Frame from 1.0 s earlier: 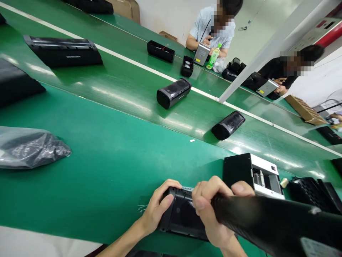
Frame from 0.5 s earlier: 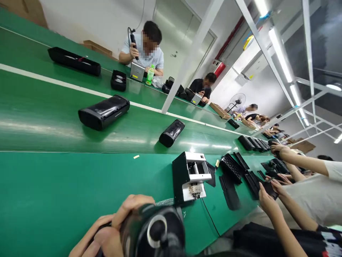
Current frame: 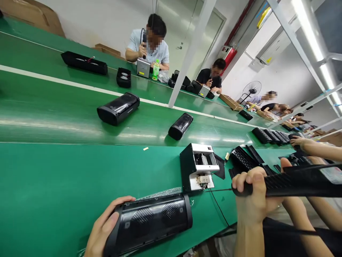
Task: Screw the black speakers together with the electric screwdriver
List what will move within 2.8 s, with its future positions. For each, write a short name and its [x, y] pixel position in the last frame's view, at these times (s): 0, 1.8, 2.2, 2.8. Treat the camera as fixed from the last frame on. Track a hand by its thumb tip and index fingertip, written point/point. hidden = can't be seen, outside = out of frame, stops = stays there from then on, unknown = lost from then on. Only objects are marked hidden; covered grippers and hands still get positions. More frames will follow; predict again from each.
black electric screwdriver: [291, 183] hidden [159, 165] [287, 180]
black speaker: [150, 221] [147, 225] [156, 219] [154, 215]
left hand: [117, 209]/[131, 202] [123, 211]/[138, 204] [123, 209]/[138, 202] [155, 239]/[172, 200]

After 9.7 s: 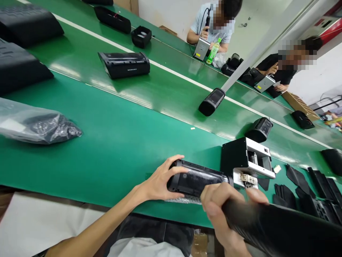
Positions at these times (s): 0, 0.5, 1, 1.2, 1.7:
black speaker: [199, 182] [195, 182] [191, 180] [193, 180] [197, 182]
left hand: [182, 193]/[187, 169] [181, 191]/[185, 171] [177, 184]/[182, 168] [178, 185]/[182, 168] [180, 188]/[184, 169]

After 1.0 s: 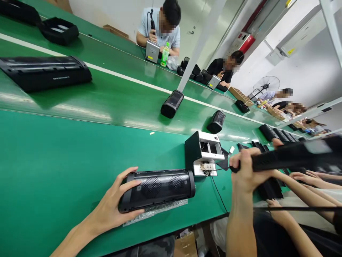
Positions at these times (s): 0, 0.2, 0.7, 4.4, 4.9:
black electric screwdriver: [286, 155] [277, 155] hidden hidden hidden
black speaker: [158, 189] [160, 189] [165, 188] [141, 105] [141, 105]
right hand: [244, 149]/[253, 155] [232, 155]/[255, 146] unknown

